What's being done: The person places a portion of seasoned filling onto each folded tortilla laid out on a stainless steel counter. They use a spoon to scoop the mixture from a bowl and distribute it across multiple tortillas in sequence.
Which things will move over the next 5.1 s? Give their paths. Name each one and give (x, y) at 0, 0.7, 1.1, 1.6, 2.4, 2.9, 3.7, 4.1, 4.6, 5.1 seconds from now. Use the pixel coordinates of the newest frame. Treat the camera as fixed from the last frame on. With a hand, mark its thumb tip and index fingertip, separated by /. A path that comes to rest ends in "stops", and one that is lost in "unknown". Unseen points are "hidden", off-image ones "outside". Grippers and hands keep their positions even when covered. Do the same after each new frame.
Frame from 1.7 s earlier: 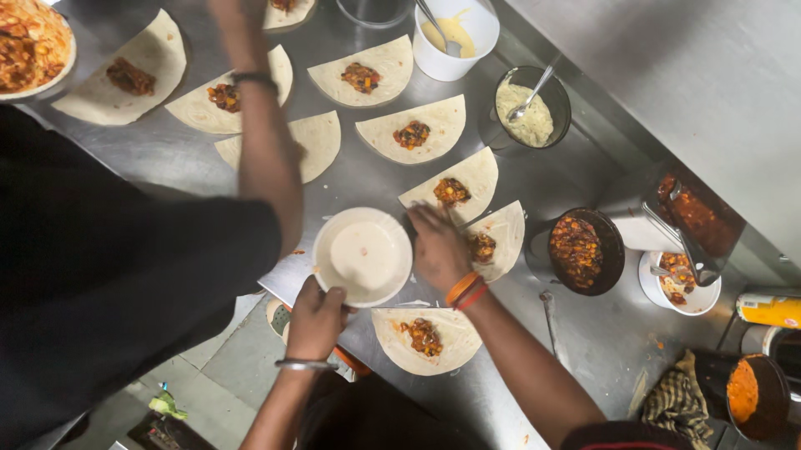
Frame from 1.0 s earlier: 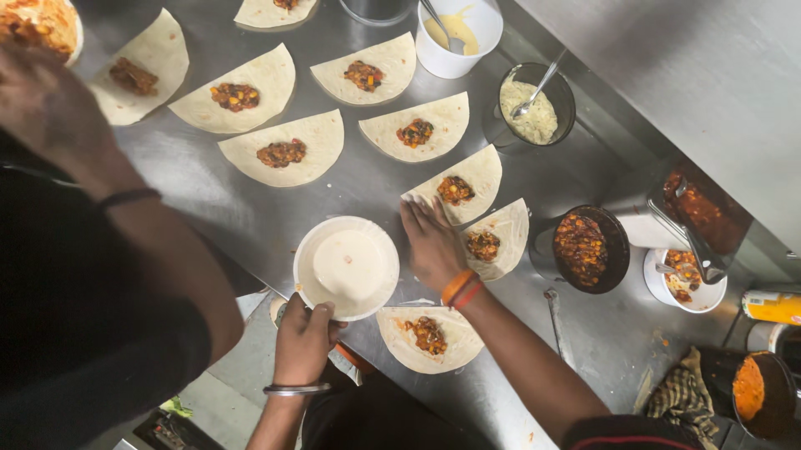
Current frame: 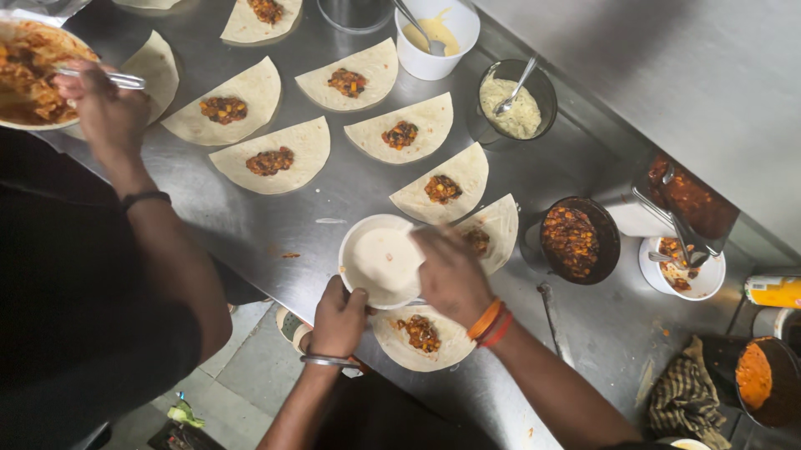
white bowl of pale batter: (382, 260) (388, 252) (374, 256) (376, 257) (397, 246) (427, 241) (399, 252) (396, 256) stops
left hand: (362, 288)/(363, 282) (365, 281)/(366, 277) (354, 285)/(354, 284) (356, 287)/(354, 288) (379, 276)/(378, 270) (399, 268)/(401, 264) (374, 281)/(375, 277) stops
right hand: (426, 262)/(414, 234) (455, 241)/(444, 219) (454, 240)/(453, 217) (455, 245)/(452, 221) (428, 276)/(415, 246) (492, 228)/(479, 202) (480, 237)/(475, 203) (483, 224)/(476, 191) (474, 198)/(471, 161) (475, 198)/(473, 159)

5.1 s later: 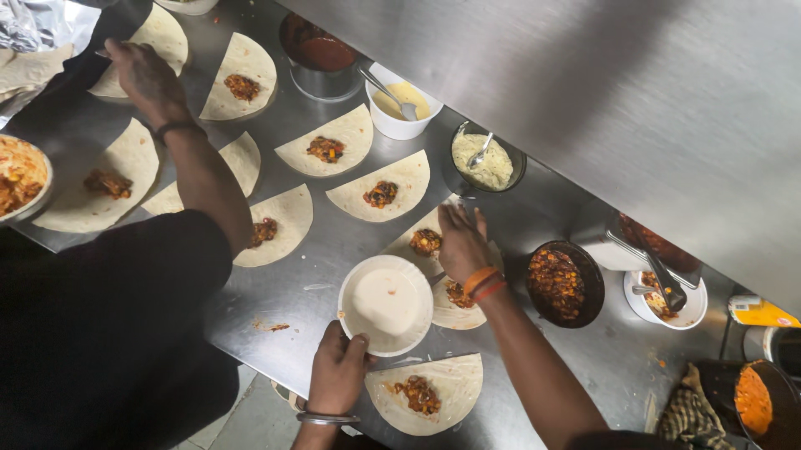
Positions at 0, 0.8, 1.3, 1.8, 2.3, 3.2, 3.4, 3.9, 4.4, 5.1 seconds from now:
white bowl of pale batter: (386, 305) (384, 303) (387, 297) (388, 293) (381, 300) (379, 306) (376, 306) (374, 305) stops
left hand: (363, 335)/(363, 330) (364, 334)/(364, 329) (371, 328)/(374, 321) (366, 322)/(367, 319) (360, 331)/(361, 327) (359, 338)/(359, 335) (358, 338)/(358, 338) (354, 336)/(355, 333) (355, 335)/(353, 336) (351, 339)/(350, 340)
right hand: (453, 238)/(447, 202) (427, 288)/(414, 257) (409, 319)/(385, 299) (449, 234)/(440, 214) (448, 238)/(439, 208) (441, 241)/(429, 217) (445, 238)/(433, 215) (422, 247)/(405, 230) (413, 292)/(388, 275) (426, 230)/(413, 223)

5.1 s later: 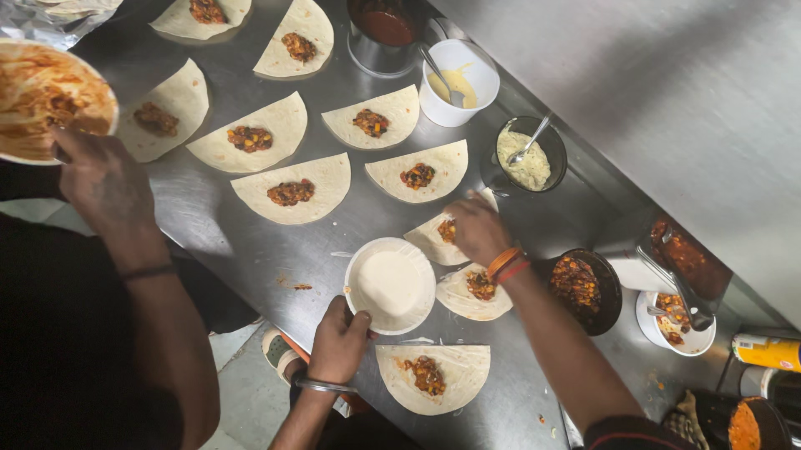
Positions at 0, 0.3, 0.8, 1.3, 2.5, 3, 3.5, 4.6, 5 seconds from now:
white bowl of pale batter: (389, 285) (389, 287) (384, 289) (388, 295) (375, 298) (374, 287) (384, 271) (379, 272) (380, 254)
left hand: (367, 313)/(364, 314) (366, 313)/(363, 314) (362, 316)/(360, 314) (364, 320)/(362, 318) (351, 325)/(350, 323) (358, 317)/(357, 316) (363, 301)/(366, 295) (359, 300)/(360, 295) (367, 282)/(369, 275)
right hand: (458, 220)/(445, 212) (432, 239)/(425, 225) (428, 259)/(412, 242) (441, 259)/(423, 243) (419, 290)/(400, 270) (391, 318)/(374, 296) (426, 213)/(411, 195) (429, 225)/(416, 203) (393, 271)/(375, 250)

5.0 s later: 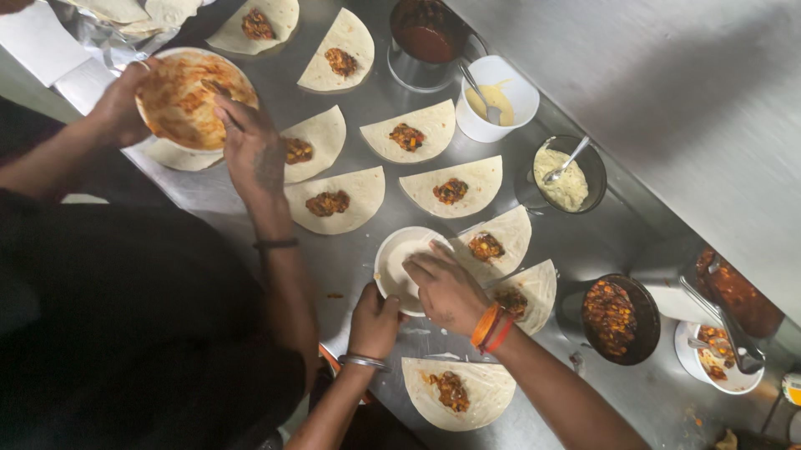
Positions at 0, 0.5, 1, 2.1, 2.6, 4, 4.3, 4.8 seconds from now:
white bowl of pale batter: (408, 266) (409, 257) (403, 298) (417, 312) (399, 295) (510, 432) (515, 433) (502, 406)
left hand: (394, 294)/(395, 287) (389, 285)/(391, 278) (380, 326)/(379, 306) (392, 336)/(387, 317) (383, 329)/(384, 320) (476, 449)/(465, 443) (476, 449)/(466, 443) (465, 426)/(459, 419)
right hand: (421, 284)/(404, 262) (437, 213)/(417, 195) (448, 239)/(427, 216) (416, 209)/(413, 190) (411, 318)/(395, 291) outside/(496, 420) outside/(497, 426) (498, 445)/(489, 411)

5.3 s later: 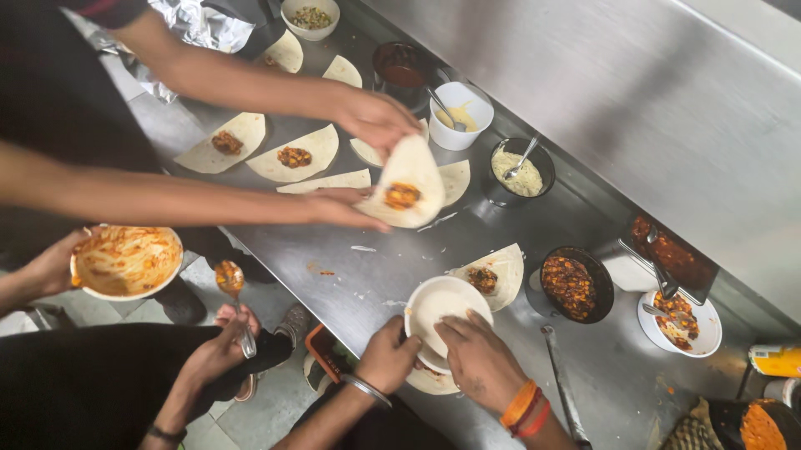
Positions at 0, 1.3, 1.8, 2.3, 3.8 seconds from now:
white bowl of pale batter: (444, 316) (395, 248) (399, 249) (400, 252) (437, 216)
left hand: (418, 339)/(417, 333) (376, 272)/(376, 269) (379, 271)/(379, 270) (380, 274)/(379, 273) (414, 238)/(412, 235)
right hand: (451, 351)/(438, 327) (467, 211)/(460, 186) (464, 213)/(456, 182) (461, 204)/(464, 172) (488, 196)/(476, 168)

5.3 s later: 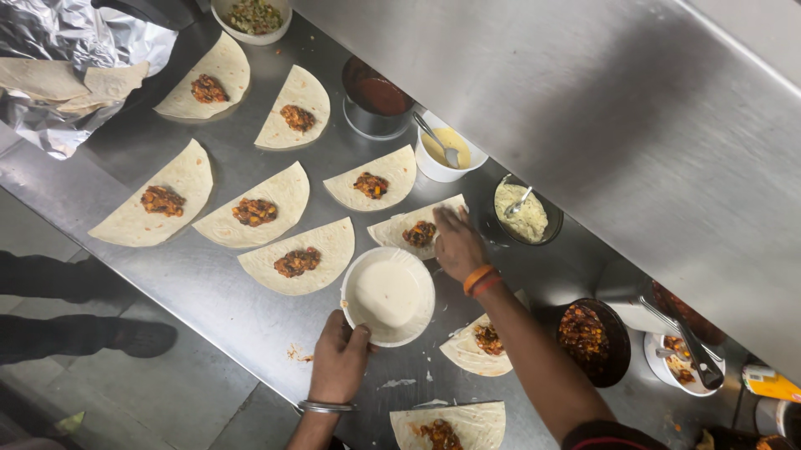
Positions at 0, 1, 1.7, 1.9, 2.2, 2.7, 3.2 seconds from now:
white bowl of pale batter: (388, 296) (385, 294) (379, 298) (369, 299) stops
left hand: (365, 325)/(365, 322) (363, 323)/(358, 325) (357, 330)/(355, 328) (348, 331)/(346, 327) (345, 332)/(344, 330) stops
right hand: (444, 230)/(443, 204) (423, 260)/(402, 243) (422, 232)/(418, 210) (413, 234)/(406, 221) (451, 209)/(446, 198) (438, 214)/(434, 207) (418, 234)/(408, 222)

